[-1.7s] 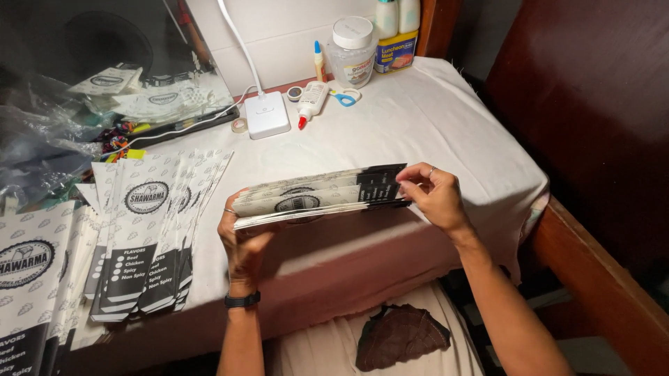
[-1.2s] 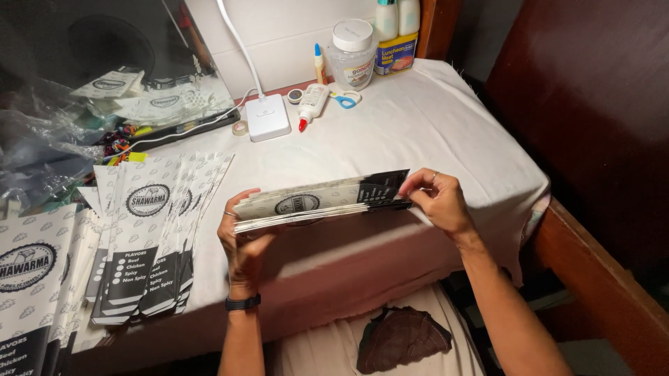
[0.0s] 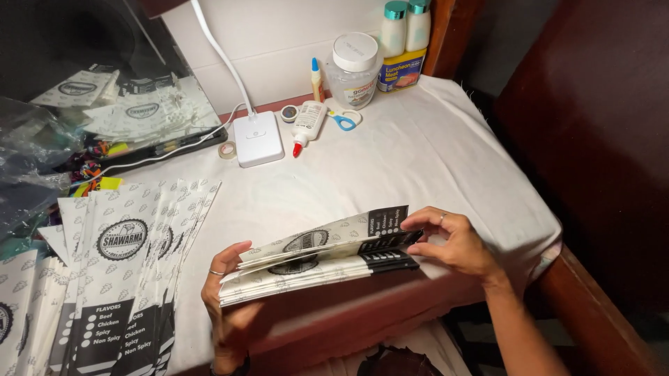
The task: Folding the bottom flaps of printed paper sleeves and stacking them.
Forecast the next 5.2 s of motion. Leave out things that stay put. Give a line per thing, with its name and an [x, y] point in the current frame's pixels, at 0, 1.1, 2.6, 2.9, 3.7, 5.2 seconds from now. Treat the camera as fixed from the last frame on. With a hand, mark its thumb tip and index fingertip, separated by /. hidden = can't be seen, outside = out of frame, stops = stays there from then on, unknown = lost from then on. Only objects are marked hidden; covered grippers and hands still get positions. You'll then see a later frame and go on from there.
right hand: [407, 252]/[402, 227] [400, 224]/[395, 215] [414, 245]/[400, 234] [412, 243]/[405, 239] [419, 263]/[419, 258] [419, 262]/[417, 261]

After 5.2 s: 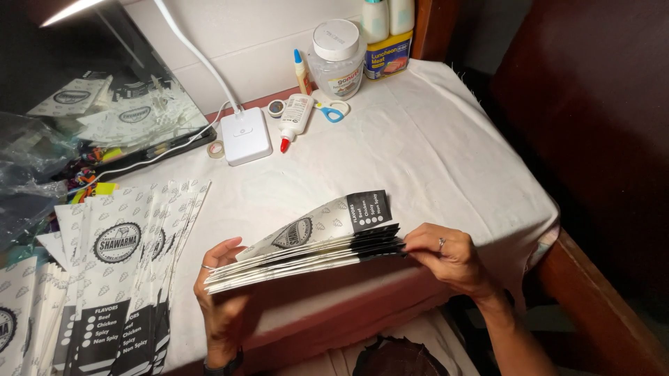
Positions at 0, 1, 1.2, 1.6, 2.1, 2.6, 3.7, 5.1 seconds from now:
right hand: [406, 253]/[402, 252] [393, 250]/[400, 255] [385, 285]/[394, 248] [412, 250]/[406, 249] [399, 250]/[404, 247] [400, 226]/[398, 220] [398, 254]/[392, 223] [395, 235]/[387, 228]

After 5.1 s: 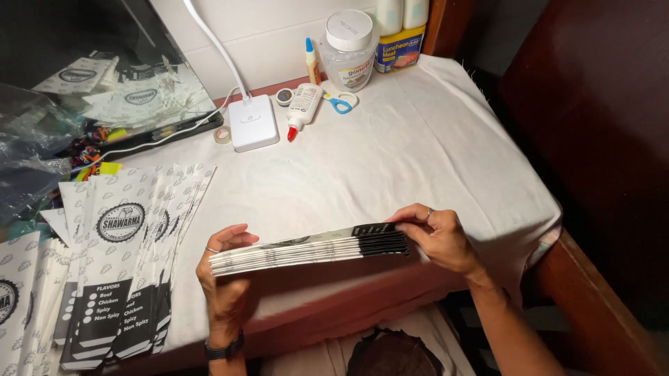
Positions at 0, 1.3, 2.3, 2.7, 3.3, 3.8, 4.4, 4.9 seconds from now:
stack of printed paper sleeves: [308, 250] [310, 259] hidden hidden outside outside [281, 367] [254, 365]
left hand: [259, 259]/[246, 229] [269, 271]/[249, 251] outside outside [267, 359]/[266, 363] [277, 358]/[276, 351] [277, 339]/[273, 341] [241, 340]/[241, 344]
right hand: [397, 228]/[389, 220] [395, 252]/[397, 246] outside outside/[363, 364] [248, 370]/[267, 369] [277, 362]/[290, 357] [282, 351]/[280, 342] [318, 314]/[318, 314]

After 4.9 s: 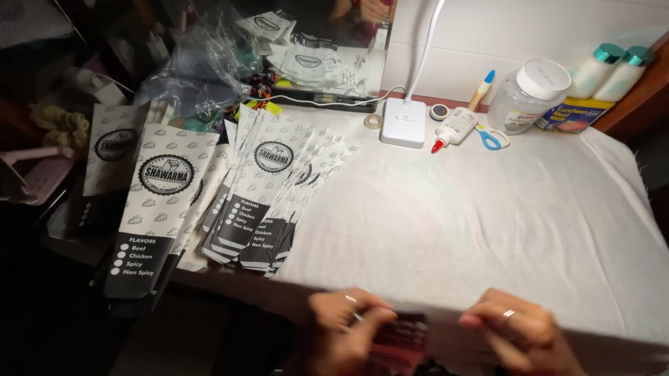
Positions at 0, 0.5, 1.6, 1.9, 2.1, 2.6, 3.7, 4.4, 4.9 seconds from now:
stack of printed paper sleeves: [397, 343] [430, 346] [462, 249] [436, 234] [445, 239] [444, 244] [97, 158] [108, 155] [108, 155]
left hand: [391, 314]/[388, 318] [423, 323]/[417, 329] [337, 254]/[336, 230] [380, 254]/[352, 192] [389, 239]/[360, 185] [391, 237]/[378, 197] [122, 213]/[79, 186] [212, 191]/[236, 169] [349, 231]/[326, 200]
right hand: [467, 327]/[465, 327] [466, 338]/[455, 318] [538, 267]/[552, 252] [513, 258]/[522, 250] [519, 263]/[528, 256] [522, 275]/[526, 267] [438, 253]/[442, 234] [428, 261]/[427, 250] [413, 259]/[411, 238]

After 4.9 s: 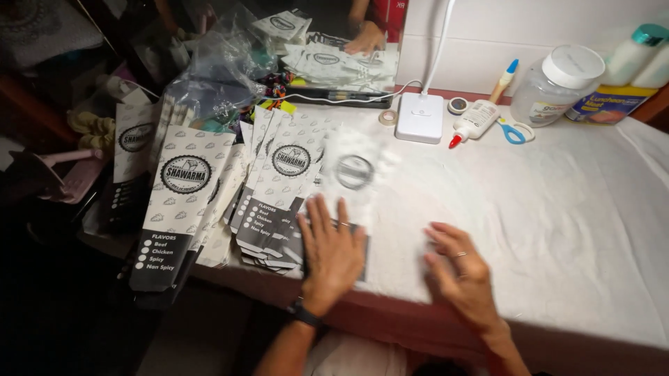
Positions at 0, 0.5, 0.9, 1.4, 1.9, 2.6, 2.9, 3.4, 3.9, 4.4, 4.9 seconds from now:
printed shawarma paper sleeve: hidden [470, 209] [515, 221] [524, 233] [519, 228] [521, 231] [565, 236] outside outside stops
printed shawarma paper sleeve: [350, 198] [418, 215] [401, 209] [401, 209] [401, 209] [401, 209] [410, 207] [562, 233] [579, 239] [571, 237] [555, 235]
left hand: [362, 228]/[339, 197] [402, 254]/[394, 219] [468, 296]/[487, 277] [520, 319]/[518, 306] [500, 301]/[513, 301] [496, 300]/[508, 292] [414, 288]/[439, 242] [527, 312]/[584, 283] [568, 326]/[572, 317] [568, 316]/[567, 315] [541, 315]/[559, 289]
right hand: [425, 257]/[423, 236] [458, 282]/[465, 240] [523, 305]/[521, 291] [535, 326]/[537, 318] [534, 313]/[539, 313] [529, 304]/[523, 286] [581, 319]/[564, 295] outside [580, 329]/[591, 323] [584, 320]/[593, 322] [655, 329]/[644, 314]

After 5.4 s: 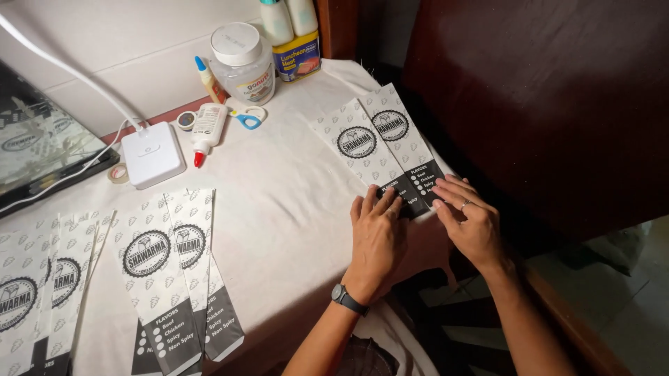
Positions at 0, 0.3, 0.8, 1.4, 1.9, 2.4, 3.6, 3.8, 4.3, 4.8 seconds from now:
printed shawarma paper sleeve: [201, 267] [201, 267] [201, 267] [278, 208] [247, 235] [249, 219] [263, 214] [266, 214] [296, 197] [338, 176]
printed shawarma paper sleeve: [157, 280] [157, 280] [157, 280] [264, 220] [235, 233] stops
left hand: [405, 223]/[400, 199] [406, 225]/[399, 199] [329, 265]/[319, 224] [303, 278]/[282, 235] [245, 305]/[247, 254] [269, 281]/[250, 266] [312, 272]/[303, 271] [307, 277]/[304, 269] [319, 272]/[335, 236] [371, 246]/[375, 222]
right hand: [433, 200]/[431, 187] [433, 201]/[432, 189] [444, 199]/[445, 183] [299, 290]/[285, 271] [289, 314]/[271, 291] [314, 287]/[306, 270] [318, 267]/[318, 266] [326, 264]/[320, 264] [406, 214]/[396, 203] [405, 217]/[402, 203]

